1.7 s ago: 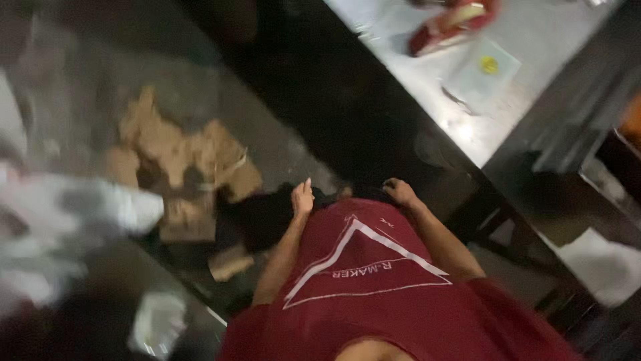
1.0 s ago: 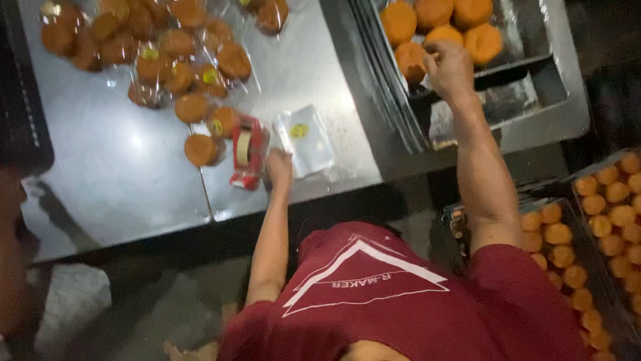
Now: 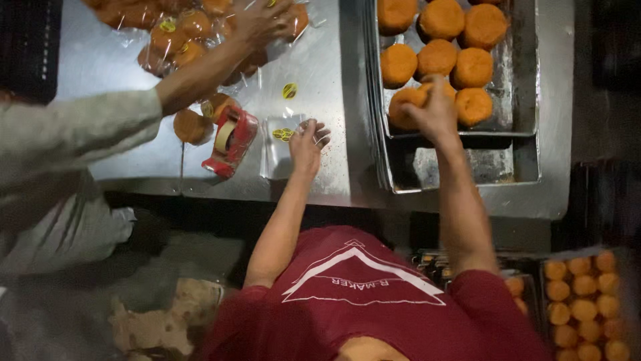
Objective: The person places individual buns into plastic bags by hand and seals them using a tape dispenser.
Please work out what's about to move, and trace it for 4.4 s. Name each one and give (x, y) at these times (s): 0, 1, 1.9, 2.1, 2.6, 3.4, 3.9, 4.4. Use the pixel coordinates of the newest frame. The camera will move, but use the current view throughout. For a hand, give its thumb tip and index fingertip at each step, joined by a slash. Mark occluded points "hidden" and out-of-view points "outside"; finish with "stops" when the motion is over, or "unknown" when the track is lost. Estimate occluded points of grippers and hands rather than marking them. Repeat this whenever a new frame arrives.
round orange bun: (408, 107) (366, 126) (347, 136) (349, 117) hidden hidden hidden hidden
round orange bun: (399, 64) (399, 64) (399, 64) (399, 64) (424, 90) (340, 113) (351, 116) (215, 7)
round orange bun: (437, 60) (437, 60) (437, 60) (437, 60) (437, 60) (437, 60) (437, 60) (456, 61)
clear plastic bag with yellow sticker: (291, 106) (326, 111) (342, 138) (347, 120) hidden hidden hidden hidden
clear plastic bag with yellow sticker: hidden hidden hidden (307, 153) (298, 120) (316, 97) (345, 122) (213, 8)
left hand: (310, 125)/(314, 124) (350, 131)/(351, 132) (313, 165)/(288, 150) (300, 159)/(297, 158) (301, 131)/(308, 139) (333, 113)/(333, 109) (334, 142)/(312, 132) (279, 154)/(277, 158)
right hand: (398, 106)/(416, 82) (370, 125)/(376, 112) (362, 117)/(355, 110) (346, 114)/(343, 108) (418, 86)/(434, 66) (351, 122)/(360, 105) (372, 99)/(363, 93) (446, 41)/(454, 48)

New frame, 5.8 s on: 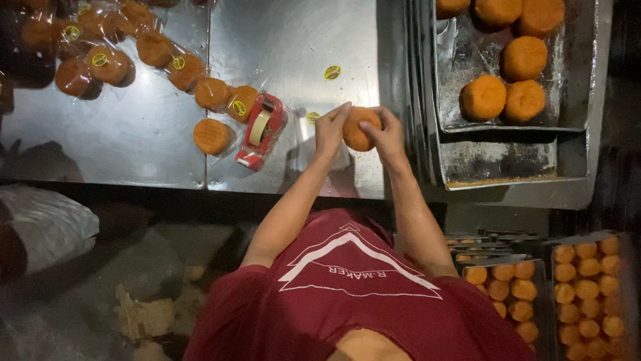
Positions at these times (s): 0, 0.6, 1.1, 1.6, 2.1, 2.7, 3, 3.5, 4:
round orange bun: (362, 128) (350, 115) (360, 124) hidden hidden hidden hidden hidden hidden
round orange bun: (484, 97) (484, 97) (484, 97) (478, 108) (402, 124) (370, 123) (364, 118) (365, 113) hidden
clear plastic bag with yellow sticker: (337, 88) (343, 81) (356, 127) hidden hidden hidden hidden hidden hidden
clear plastic bag with yellow sticker: hidden hidden hidden (273, 121) (309, 87) (332, 87) (335, 82) (344, 90) hidden
left hand: (346, 105)/(350, 103) (353, 110)/(351, 107) (315, 140)/(290, 128) (276, 139)/(277, 134) (326, 106)/(334, 108) (355, 114)/(354, 111) (355, 112)/(352, 107) (361, 116)/(351, 100) (302, 144)/(289, 136)
right hand: (364, 119)/(372, 106) (360, 128)/(367, 105) (373, 108)/(367, 100) (469, 100)/(488, 97) (382, 125)/(394, 100) (365, 125)/(374, 107) (366, 128)/(373, 109) (364, 129)/(370, 110) (371, 111)/(368, 102)

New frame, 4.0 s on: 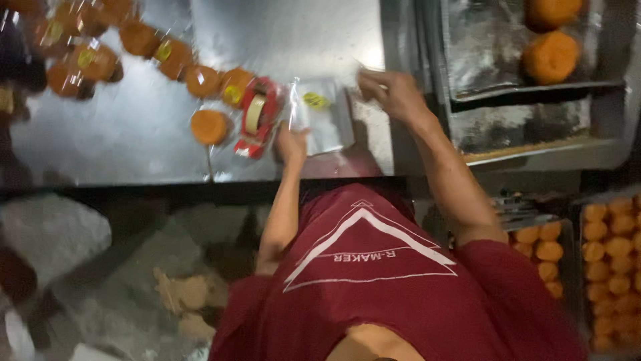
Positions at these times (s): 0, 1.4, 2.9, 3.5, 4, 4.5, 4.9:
round orange bun: (554, 8) (357, 95) hidden hidden hidden hidden hidden
round orange bun: hidden hidden outside (349, 100) (350, 91) (324, 84) outside
clear plastic bag with yellow sticker: (309, 112) (323, 73) hidden hidden hidden hidden hidden
clear plastic bag with yellow sticker: hidden hidden (248, 106) (298, 63) (312, 69) (317, 85) outside
left hand: (303, 131)/(289, 124) (345, 94)/(346, 93) (269, 120)/(277, 125) (303, 82)/(321, 78) (336, 98)/(335, 99) (322, 119)/(301, 111) (273, 134)/(270, 136)
right hand: (368, 90)/(364, 79) (365, 93)/(380, 74) outside (359, 98)/(372, 66) (359, 97)/(372, 79) (369, 77)/(360, 65) (482, 36)/(479, 33)

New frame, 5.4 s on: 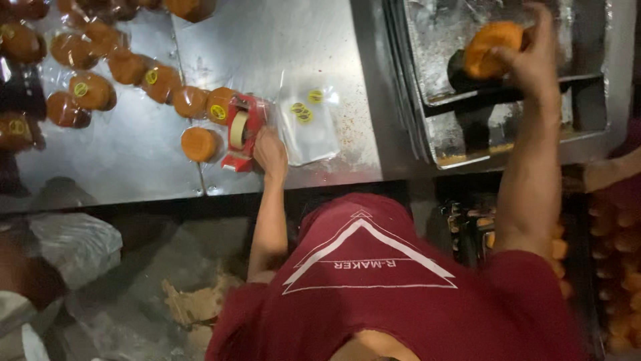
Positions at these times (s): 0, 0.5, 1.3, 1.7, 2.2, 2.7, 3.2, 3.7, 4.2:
round orange bun: (493, 50) (328, 119) (331, 110) (333, 101) hidden hidden hidden hidden hidden
round orange bun: hidden hidden hidden hidden outside (437, 25) (327, 100) (321, 75) (250, 4)
clear plastic bag with yellow sticker: (258, 116) (266, 96) (312, 79) (328, 102) hidden hidden hidden hidden hidden
clear plastic bag with yellow sticker: hidden hidden hidden hidden (292, 128) (271, 86) (284, 90) (313, 71) (243, 3)
left hand: (273, 130)/(271, 134) (290, 110)/(303, 105) (337, 104)/(333, 92) (314, 123)/(291, 113) (278, 130)/(279, 131) (281, 104)/(284, 106) (309, 103)/(314, 95) (343, 98)/(340, 101) (282, 131)/(275, 131)
right hand: (492, 56)/(519, 19) (346, 114)/(352, 81) (346, 111)/(351, 87) (344, 72)/(337, 62) outside (435, 28)/outside (338, 101)/(346, 84) (355, 95)/(350, 73) (370, 19)/(364, 0)

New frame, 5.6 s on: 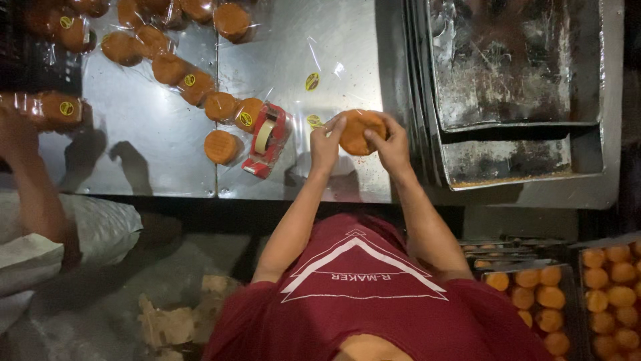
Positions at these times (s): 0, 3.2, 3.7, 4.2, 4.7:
round orange bun: hidden hidden (459, 21) (423, 53) (381, 123)
clear plastic bag with yellow sticker: hidden (267, 139) (273, 133) (291, 102) (342, 100)
left hand: (345, 119)/(344, 115) (290, 155)/(290, 154) (295, 146)/(299, 145) (320, 110)/(323, 107) (361, 114)/(365, 109)

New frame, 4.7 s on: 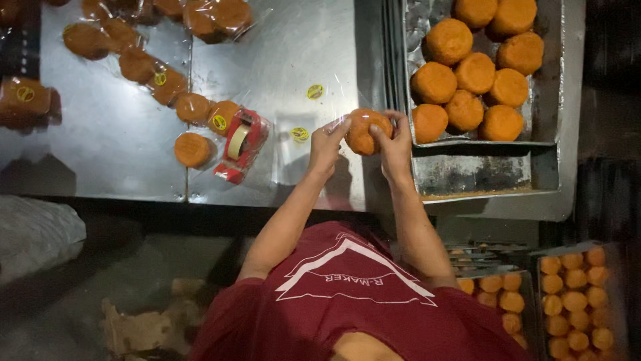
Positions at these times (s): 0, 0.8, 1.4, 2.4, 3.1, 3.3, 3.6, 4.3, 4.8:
round orange bun: (367, 131) (356, 118) (342, 118) hidden hidden hidden hidden hidden hidden
round orange bun: (449, 41) (449, 41) (449, 41) (466, 47) (346, 132) (343, 120) (340, 115) (283, 62) hidden
round orange bun: (434, 82) (434, 82) (434, 82) (434, 82) (434, 82) (434, 82) (434, 82) (434, 82) (449, 73)
clear plastic bag with yellow sticker: (329, 103) (340, 102) (335, 121) hidden hidden hidden hidden hidden hidden
clear plastic bag with yellow sticker: hidden hidden hidden (291, 119) (315, 104) (320, 100) (336, 113) (279, 63) hidden
clear plastic bag with yellow sticker: hidden hidden hidden hidden hidden hidden hidden (285, 141) (286, 102)
left hand: (348, 120)/(352, 115) (364, 126)/(360, 116) (337, 145)/(318, 128) (289, 131)/(292, 137) (331, 126)/(332, 131) (338, 125)/(334, 123) (354, 138)/(351, 134) (278, 151)/(275, 151) (294, 123)/(299, 129)
right hand: (372, 127)/(381, 114) (375, 131)/(369, 114) (369, 110)/(361, 103) (456, 65)/(485, 37) (350, 131)/(358, 116) (354, 132)/(359, 115) (371, 122)/(359, 108) (363, 93)/(358, 78) (446, 77)/(474, 53)

